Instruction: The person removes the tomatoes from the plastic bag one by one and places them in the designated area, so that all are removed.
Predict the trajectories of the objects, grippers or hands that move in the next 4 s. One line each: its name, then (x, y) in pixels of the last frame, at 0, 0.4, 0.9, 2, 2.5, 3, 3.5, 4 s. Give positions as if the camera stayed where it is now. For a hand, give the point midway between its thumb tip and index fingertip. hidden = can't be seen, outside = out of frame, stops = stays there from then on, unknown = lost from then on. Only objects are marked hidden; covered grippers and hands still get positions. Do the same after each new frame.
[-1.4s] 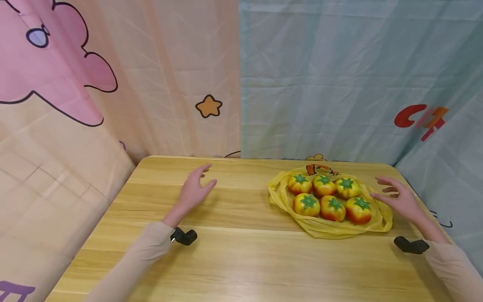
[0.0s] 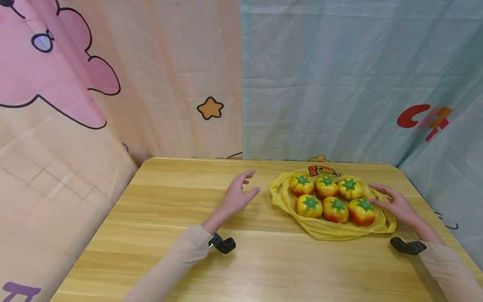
left hand: (256, 180) (265, 180) (275, 182) (301, 191) (307, 200) (307, 204) stops

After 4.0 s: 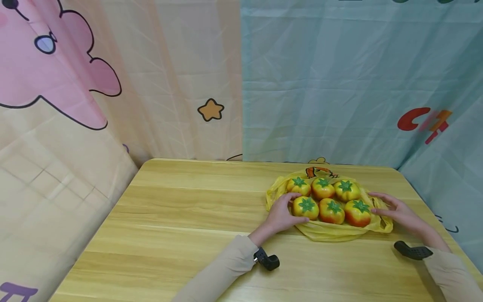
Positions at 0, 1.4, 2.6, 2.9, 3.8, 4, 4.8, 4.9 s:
yellow-red tomato: (306, 208) (301, 204) (254, 182) stops
left hand: (305, 208) (300, 203) (252, 182) (250, 180) (249, 180) (249, 180) (248, 179) (247, 176)

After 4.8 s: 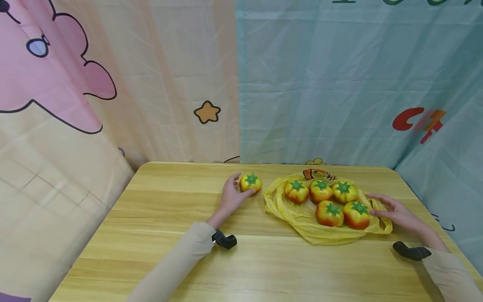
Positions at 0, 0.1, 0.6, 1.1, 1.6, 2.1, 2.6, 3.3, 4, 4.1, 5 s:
left hand: (245, 181) (244, 178) (262, 176) (286, 181) (294, 182) (296, 186) (295, 188) stops

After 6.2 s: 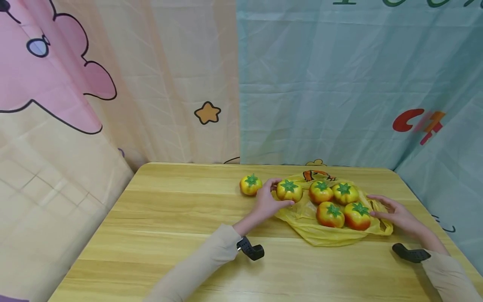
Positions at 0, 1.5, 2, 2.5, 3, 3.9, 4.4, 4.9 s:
yellow-red tomato: (289, 191) (234, 198) (222, 190) (225, 184) stops
left hand: (287, 191) (231, 199) (219, 191) (221, 184) stops

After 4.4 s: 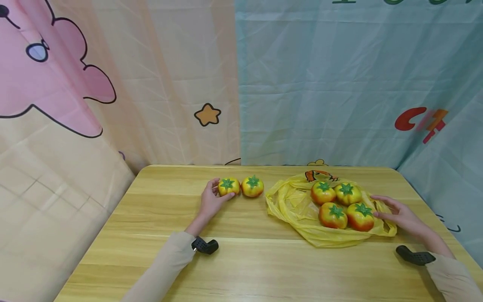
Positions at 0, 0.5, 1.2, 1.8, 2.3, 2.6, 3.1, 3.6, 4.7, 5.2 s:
left hand: (224, 186) (223, 185) (235, 183) (269, 187) (292, 195) (307, 199) (326, 204) (334, 209) (333, 216) (333, 215)

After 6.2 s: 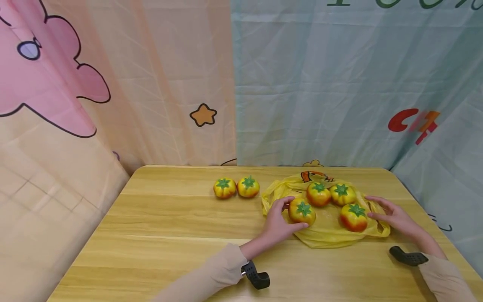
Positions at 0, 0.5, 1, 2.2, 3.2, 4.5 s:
yellow-red tomato: (302, 212) (281, 211) (263, 208) (212, 207) (198, 189) (201, 189)
left hand: (301, 211) (279, 210) (260, 208) (208, 208) (194, 189) (196, 189)

